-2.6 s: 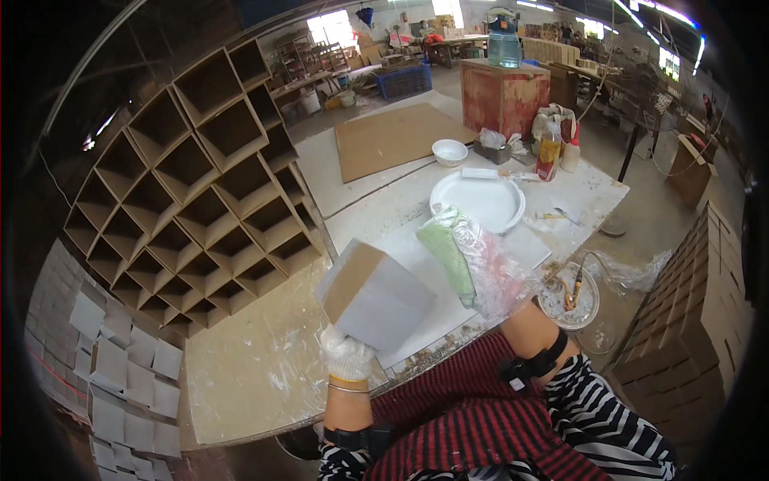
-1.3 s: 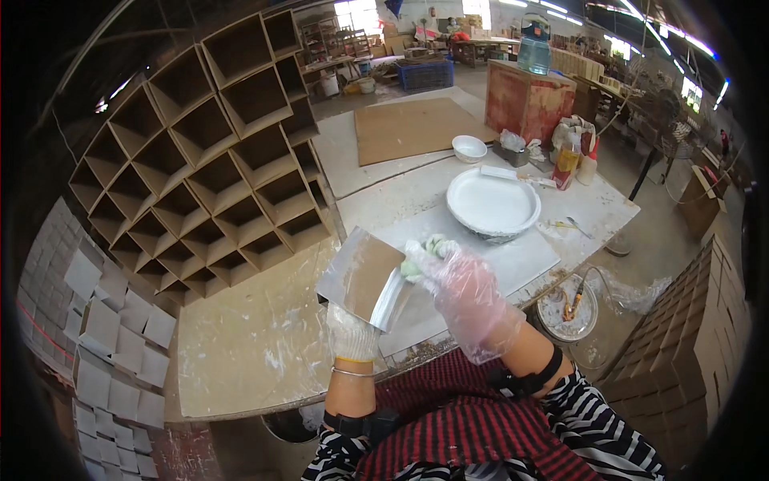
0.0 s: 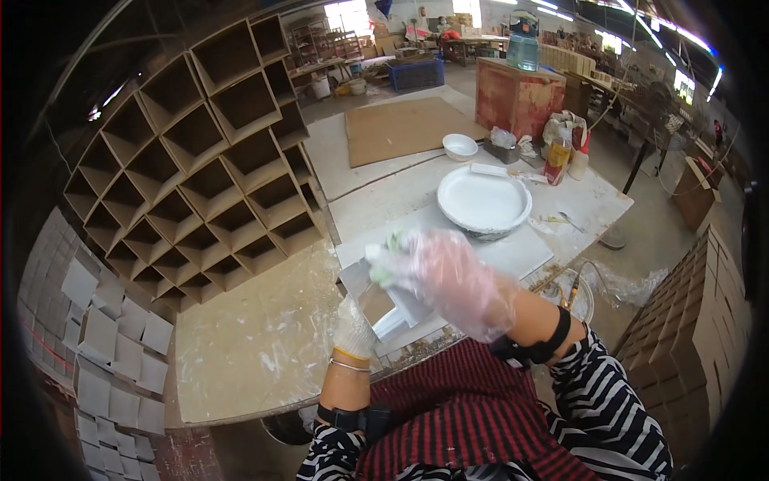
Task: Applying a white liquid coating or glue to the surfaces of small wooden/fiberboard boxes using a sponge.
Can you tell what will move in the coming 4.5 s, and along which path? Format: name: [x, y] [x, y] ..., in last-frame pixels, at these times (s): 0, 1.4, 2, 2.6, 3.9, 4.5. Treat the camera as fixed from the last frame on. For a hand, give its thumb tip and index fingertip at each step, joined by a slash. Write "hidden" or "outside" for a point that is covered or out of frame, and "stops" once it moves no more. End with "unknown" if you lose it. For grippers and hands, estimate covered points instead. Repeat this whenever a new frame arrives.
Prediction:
small white-coated fiberboard box: [382, 301] [392, 295] [404, 305] [404, 308] [387, 294] [388, 306]
green sponge cloth: [387, 261] [375, 265] [394, 222] [386, 256] [388, 312] [403, 320]
left hand: [349, 279]/[372, 261] [385, 291]/[401, 279] [384, 297]/[393, 280] [373, 283]/[395, 270] [368, 268]/[392, 261] [361, 278]/[392, 268]
right hand: [404, 284]/[374, 273] [391, 282]/[356, 264] [407, 245]/[383, 224] [398, 269]/[373, 251] [417, 316]/[373, 319] [432, 313]/[390, 314]

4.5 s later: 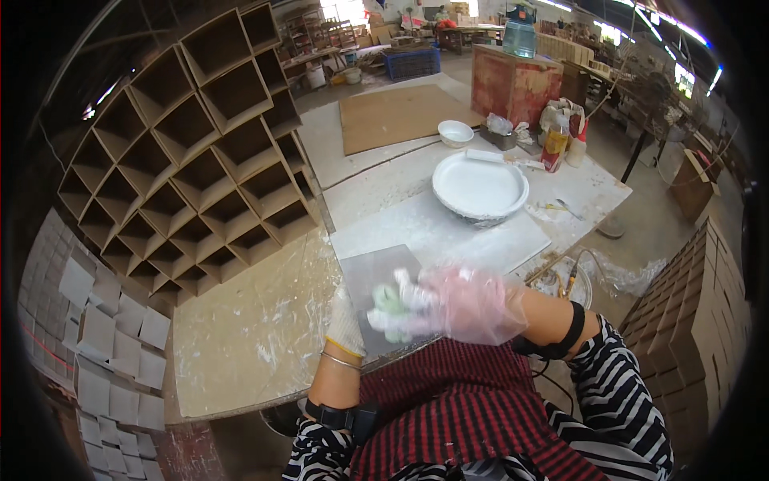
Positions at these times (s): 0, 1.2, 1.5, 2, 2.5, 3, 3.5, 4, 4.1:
small white-coated fiberboard box: [380, 295] [408, 281] [396, 285] [378, 279] [376, 278] [364, 280] [384, 291] [391, 318] [391, 321]
green sponge cloth: [392, 309] [436, 215] [434, 230] [457, 242] [437, 244] [418, 334] [386, 282] [345, 300] [347, 305]
left hand: [351, 268]/[383, 256] [398, 305]/[402, 292] [373, 287]/[382, 278] [332, 291]/[352, 268] [330, 275]/[352, 260] [317, 272]/[345, 249] [342, 273]/[365, 260] [349, 283]/[369, 263] [349, 281]/[369, 259]
right hand: [422, 302]/[378, 303] [437, 215]/[429, 193] [443, 217]/[425, 204] [448, 256]/[437, 228] [451, 220]/[435, 198] [427, 322]/[406, 311] [405, 299]/[376, 276] [374, 297]/[342, 295] [373, 311]/[342, 307]

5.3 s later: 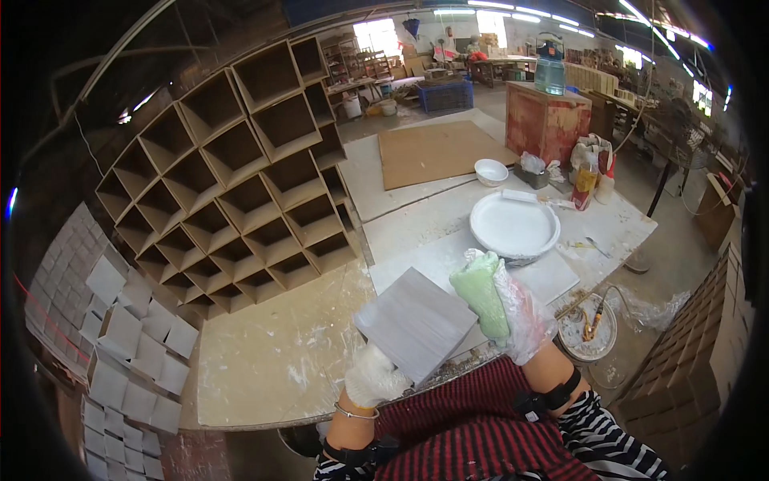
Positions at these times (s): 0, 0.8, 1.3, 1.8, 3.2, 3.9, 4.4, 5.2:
small white-coated fiberboard box: [415, 323] [342, 333] [325, 342] [329, 338] [344, 344] [352, 343] [358, 342] [384, 332]
green sponge cloth: [481, 292] [469, 318] [469, 323] [453, 329] [412, 328] [397, 372] [392, 346] [427, 373]
left hand: [420, 364]/[423, 338] [296, 337]/[317, 312] [273, 353]/[297, 326] [283, 347]/[304, 321] [299, 359]/[319, 328] unknown
right hand: [478, 301]/[473, 277] [465, 317]/[462, 300] [470, 315]/[464, 308] [454, 326]/[448, 303] [415, 347]/[401, 317] [406, 383]/[396, 370] [406, 362]/[384, 344] [435, 382]/[414, 375]

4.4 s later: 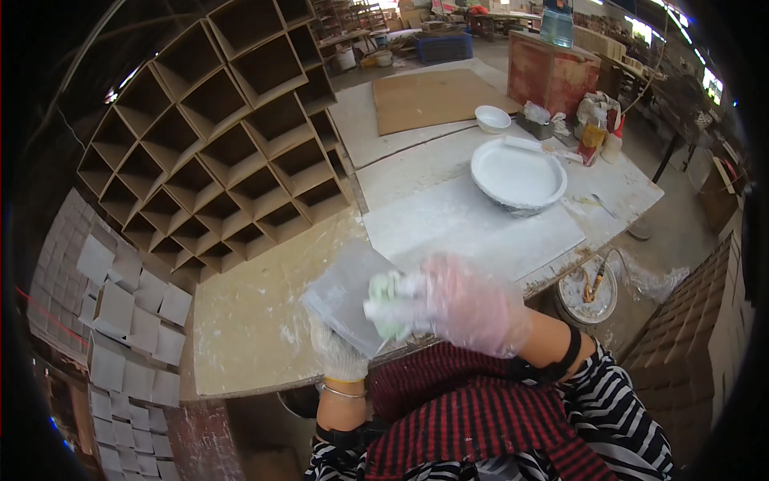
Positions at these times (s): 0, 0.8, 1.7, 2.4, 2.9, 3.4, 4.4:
small white-coated fiberboard box: [352, 298] [380, 287] [405, 294] [397, 294] [285, 314] [201, 360] [91, 316]
green sponge cloth: [388, 303] [427, 335] [422, 237] [443, 212] [457, 262] [460, 262] hidden
left hand: [310, 304]/[330, 276] [330, 268]/[361, 251] [354, 268]/[384, 257] [406, 322]/[406, 290] [299, 328]/[294, 321] [189, 340]/[199, 351] [79, 293]/[81, 294]
right hand: [403, 321]/[379, 302] [435, 345]/[412, 337] [441, 254]/[416, 229] [447, 194]/[433, 179] [465, 240]/[451, 231] [484, 246]/[461, 240] unknown

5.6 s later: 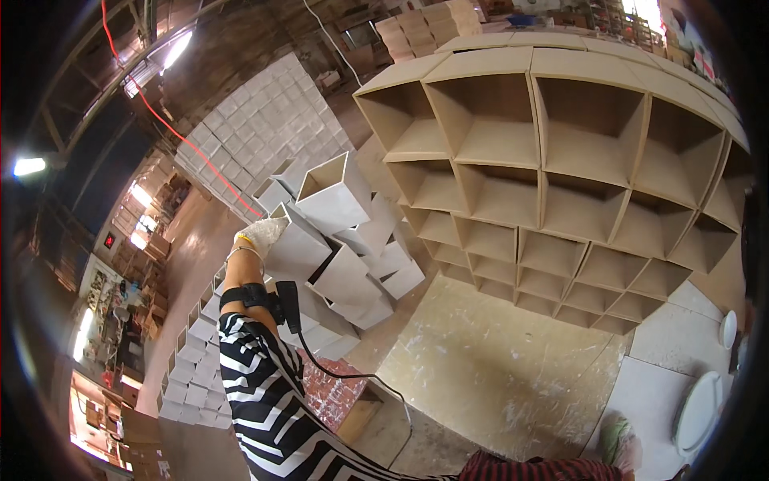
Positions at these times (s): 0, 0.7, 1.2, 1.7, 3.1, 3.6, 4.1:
small white-coated fiberboard box: [294, 243] [430, 412] [516, 477] [518, 480] outside [320, 412] [294, 254]
green sponge cloth: hidden [586, 404] [566, 461] [584, 475] [589, 411] [581, 407] [588, 394]
left hand: [271, 232]/[278, 226] [375, 383]/[393, 365] [477, 424]/[511, 419] [480, 428]/[514, 423] [452, 435]/[485, 429] [246, 253]/[265, 247] [276, 200]/[289, 206]

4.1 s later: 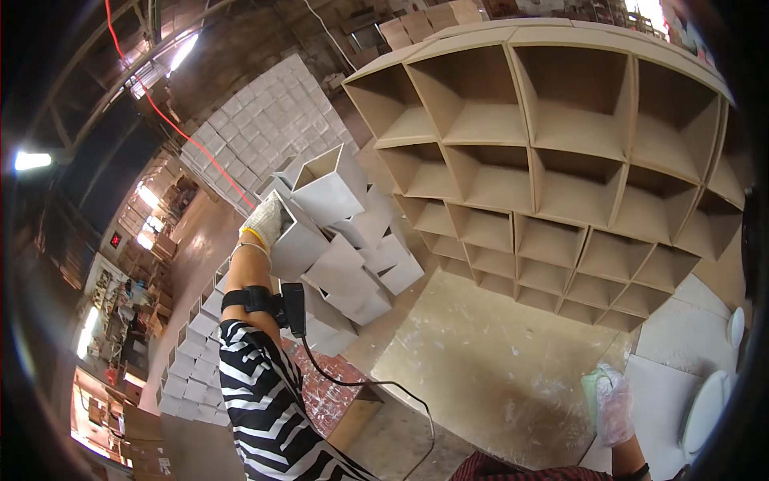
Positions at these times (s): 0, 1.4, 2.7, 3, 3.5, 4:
left hand: [281, 189]/[294, 196] [281, 223]/[296, 216] [292, 183]/[287, 182] [334, 188]/[327, 167] [338, 183]/[333, 172] [299, 208]/[283, 186]
right hand: [602, 377]/[597, 370] [590, 372]/[589, 363] stops

